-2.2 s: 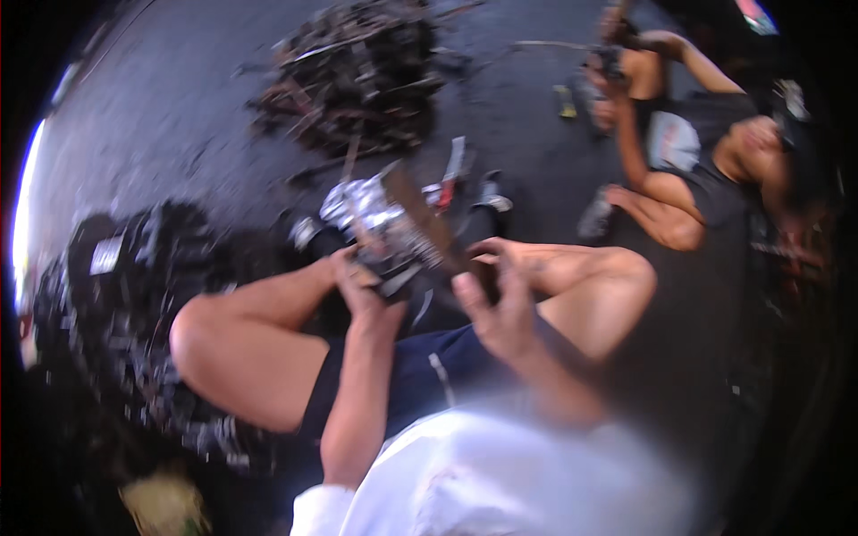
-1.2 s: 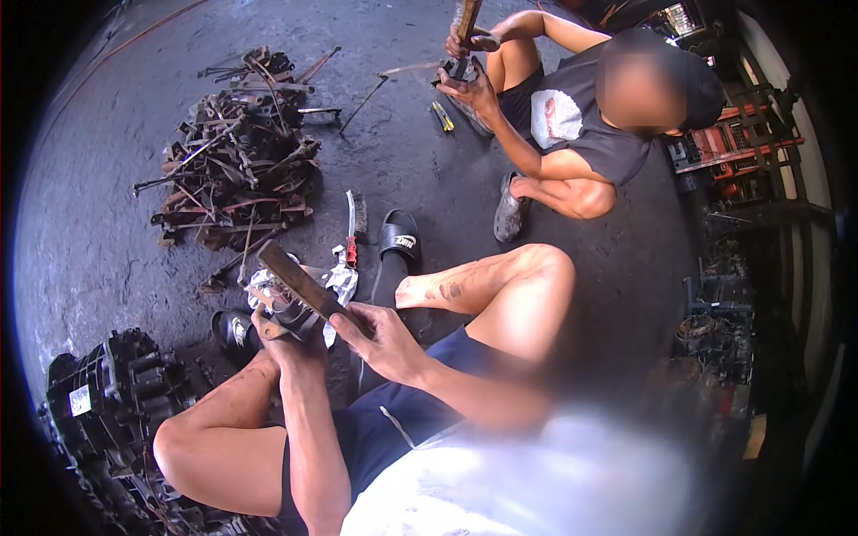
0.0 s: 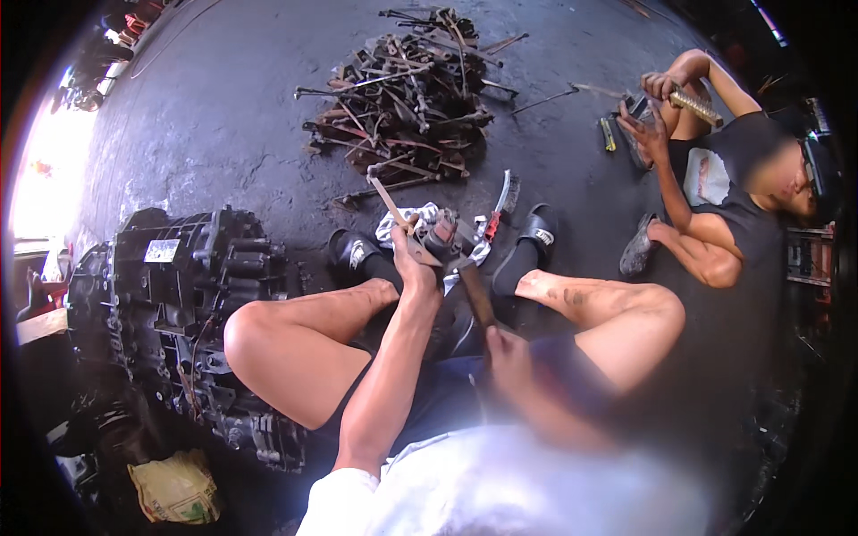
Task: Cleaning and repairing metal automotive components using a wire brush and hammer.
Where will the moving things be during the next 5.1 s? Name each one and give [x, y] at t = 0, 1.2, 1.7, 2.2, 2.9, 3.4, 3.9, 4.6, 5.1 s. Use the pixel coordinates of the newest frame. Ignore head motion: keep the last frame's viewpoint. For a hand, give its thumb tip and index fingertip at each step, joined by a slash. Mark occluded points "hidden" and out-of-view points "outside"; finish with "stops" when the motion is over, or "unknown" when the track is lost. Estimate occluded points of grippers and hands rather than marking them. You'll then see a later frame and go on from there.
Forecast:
wooden-handled wire brush: [473, 291] [573, 147] [487, 149] [575, 103] [565, 29] [761, 198] hidden [692, 443] [633, 404]
metal linkage with mount and flat arm: [426, 239] [406, 215] [429, 280] [435, 305] [228, 230] [284, 201] [399, 157] [653, 428] [638, 387]
left hand: [395, 220]/[425, 211] [409, 211]/[414, 223] [445, 295]/[415, 259] [450, 315]/[450, 274] [404, 388]/[381, 265] [393, 286]/[305, 138] [579, 211]/outside [546, 201]/[558, 123] [337, 192]/[315, 138]
right hand: [489, 316]/[489, 340] [602, 196]/[603, 179] [529, 205]/[540, 197] [599, 172]/[599, 170] [546, 124]/[532, 121] [710, 268]/[691, 223] [781, 328]/[786, 301] [673, 426]/[677, 417] [616, 401]/[612, 406]

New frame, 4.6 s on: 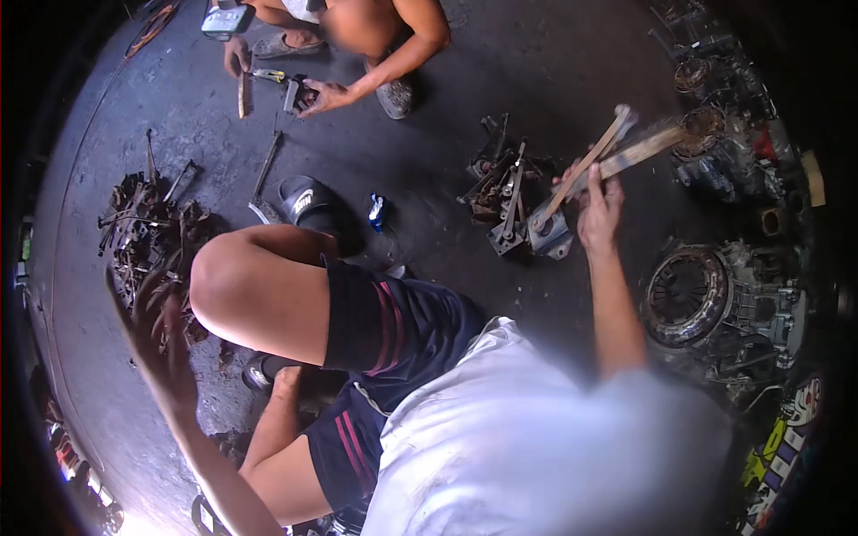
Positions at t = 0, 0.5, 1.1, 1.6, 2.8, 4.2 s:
wooden-handled wire brush: [637, 153] [567, 170] [498, 94] [257, 298] [249, 339] [251, 321]
metal linkage with mount and flat arm: [560, 208] [488, 201] [488, 201] hidden hidden hidden
rusty jointed rod linkage with end brackets: [225, 329] [225, 329] [225, 329] [225, 329] [205, 355] [245, 298]
left hand: [169, 301]/[119, 269] [167, 416]/[139, 406] [117, 358]/[110, 343] [178, 302]/[177, 301] [227, 361]/[228, 356] [264, 306]/[265, 306]
right hand: [596, 165]/[590, 150] [551, 186]/[555, 191] [522, 120]/[522, 100] [271, 266]/[269, 246] [265, 298]/[265, 291] [263, 287]/[263, 274]

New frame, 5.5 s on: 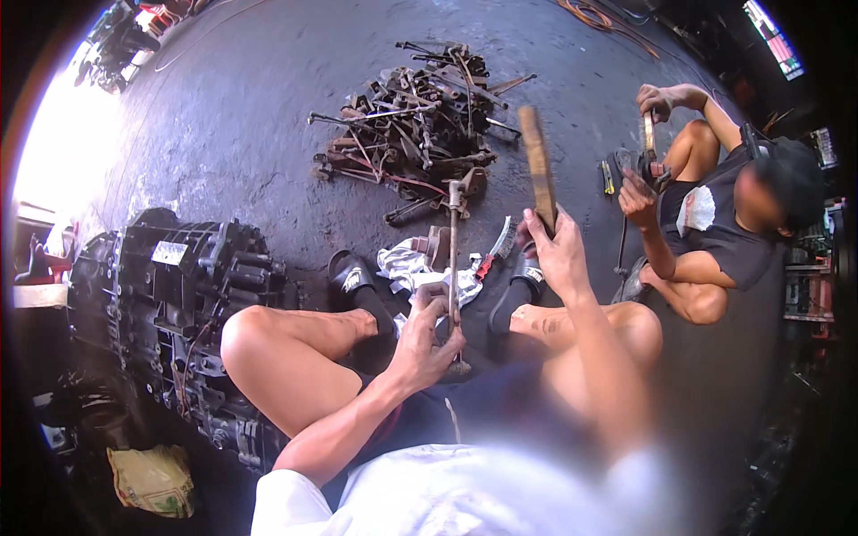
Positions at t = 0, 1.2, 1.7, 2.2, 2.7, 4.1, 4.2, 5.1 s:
wooden-handled wire brush: [539, 172] [467, 198] [472, 199] [458, 182] [496, 180] [610, 193] [598, 190] [514, 164]
rusty jointed rod linkage with end brackets: [453, 261] [466, 299] [465, 303] [444, 235] [422, 245] [532, 295] [527, 290] [444, 224]
left hand: [459, 326]/[455, 313] [460, 228]/[458, 197] [459, 234]/[477, 201] [416, 218]/[404, 217] [416, 273]/[416, 260] [488, 301]/[478, 281] [493, 301]/[492, 260] [411, 171]/[409, 166]
right hand: [526, 212]/[527, 218] [453, 181]/[444, 200] [440, 191]/[441, 202] [426, 242]/[418, 236] [460, 242]/[451, 243] [610, 243]/[577, 199] [598, 241]/[565, 201] [506, 205]/[535, 193]

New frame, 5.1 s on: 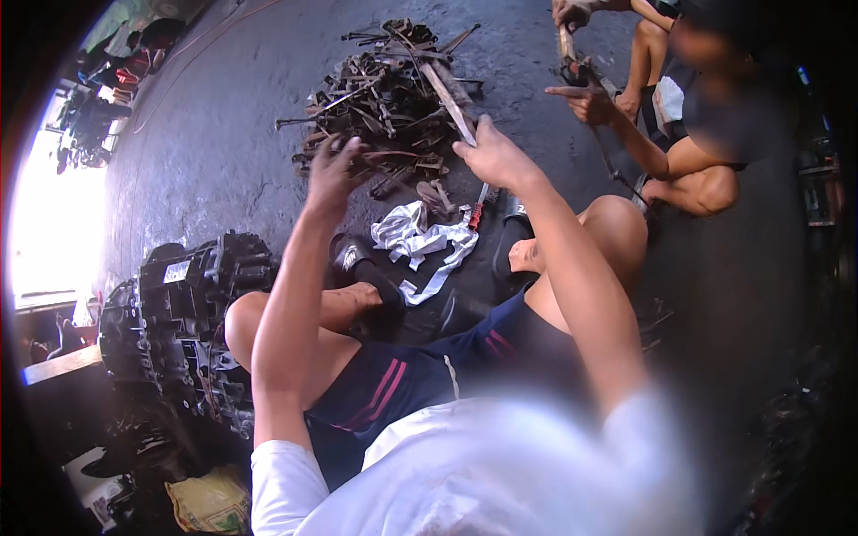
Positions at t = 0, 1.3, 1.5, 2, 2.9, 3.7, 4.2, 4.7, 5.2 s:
wooden-handled wire brush: [449, 102] [456, 218] [446, 221] [449, 233] [453, 239] [445, 254] [423, 264] [429, 259] [429, 260]
rusty jointed rod linkage with end brackets: [391, 174] [394, 216] [442, 167] [352, 180] [414, 239] [403, 176] [389, 195] [399, 195] [414, 168]
left hand: [354, 139]/[355, 136] [367, 182]/[380, 156] [451, 96]/[450, 64] [299, 216]/[301, 220] [367, 246]/[359, 247] [387, 240]/[378, 223] [389, 227]/[389, 239] [386, 225]/[398, 234] [401, 220]/[408, 221]
right hand: [451, 141]/[484, 124] [458, 237]/[471, 230] [454, 246]/[465, 241] [453, 251]/[466, 250] [453, 255]/[467, 252] [452, 265]/[464, 257] [433, 273]/[448, 266] [437, 271]/[450, 266] [442, 271]/[450, 266]

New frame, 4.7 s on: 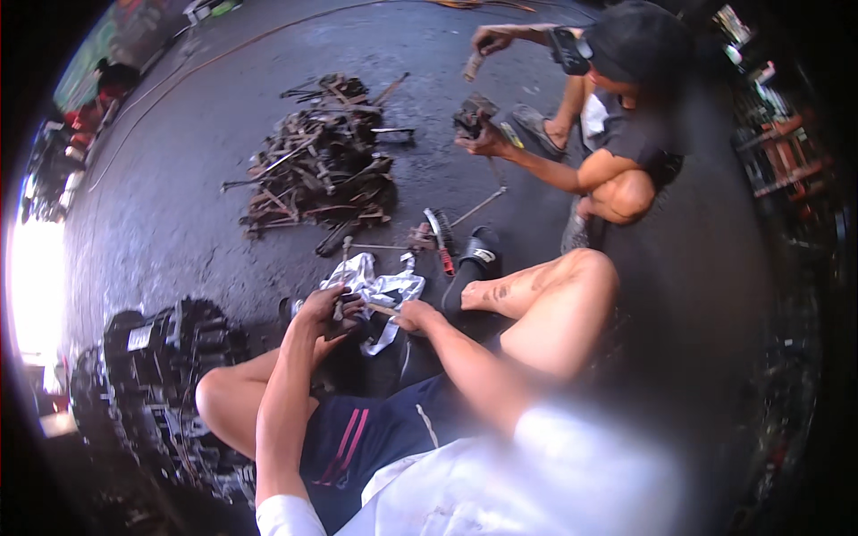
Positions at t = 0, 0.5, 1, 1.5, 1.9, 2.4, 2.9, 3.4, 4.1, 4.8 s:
wooden-handled wire brush: [382, 310] [384, 309] [388, 307] [412, 163] [373, 218] [350, 229] [382, 183] [375, 215] [346, 221] [368, 230]
rusty jointed rod linkage with end brackets: [347, 249] [359, 222] [386, 252] [347, 236] [365, 248] [347, 254] [352, 238] [352, 246] [343, 261] [355, 278]
left hand: [337, 280]/[349, 287] [351, 273]/[358, 274] [346, 296]/[350, 285] [325, 279]/[325, 289] [339, 284]/[338, 292] [324, 291]/[321, 300] [322, 266]/[316, 282] [328, 279]/[324, 294] [323, 290]/[318, 303] [359, 301]/[367, 317]
right hand: [391, 320]/[404, 315] [397, 320]/[403, 314] [396, 318]/[406, 312] [441, 189]/[450, 192] [400, 227]/[408, 216] [381, 232]/[391, 234] [405, 197]/[416, 204] [391, 218]/[399, 230] [365, 229]/[392, 244] [375, 236]/[398, 248]

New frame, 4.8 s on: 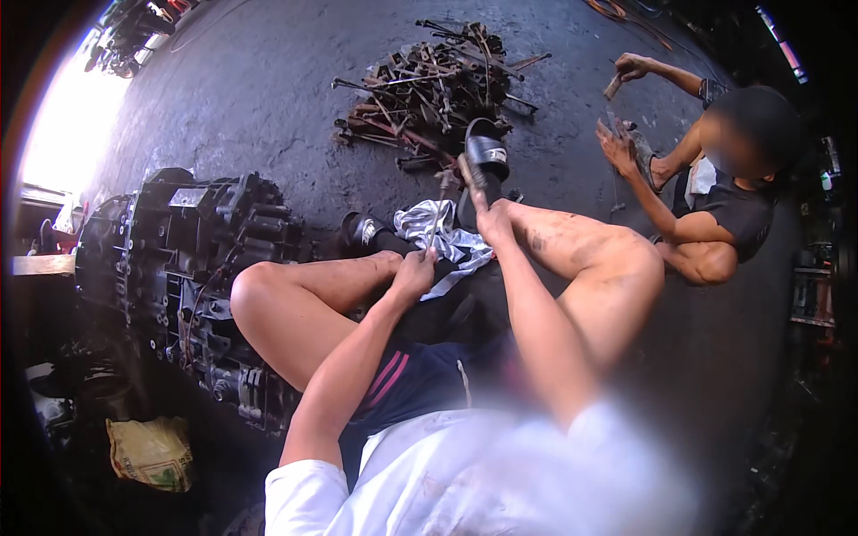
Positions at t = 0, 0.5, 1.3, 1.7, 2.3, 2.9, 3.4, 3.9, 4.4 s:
wooden-handled wire brush: [472, 181] [428, 247] [435, 230] stops
rusty jointed rod linkage with end brackets: [438, 221] [409, 216] [507, 157] [490, 240] [474, 228] [487, 228] [473, 238] [479, 250] [460, 274]
left hand: [433, 244]/[434, 263] [407, 239]/[418, 252] [471, 220]/[465, 222] [459, 277]/[456, 276] [454, 280]/[454, 282] [459, 262]/[453, 270] [451, 273]/[448, 283] [456, 281]/[451, 295] [432, 300]/[426, 316]
right hand: [473, 190]/[485, 210] [438, 225]/[456, 218] [511, 152]/[491, 177] [491, 230]/[475, 250] [475, 224]/[459, 253] [509, 198]/[488, 202] [488, 211]/[477, 218] [488, 213]/[492, 222] [469, 229]/[470, 238]

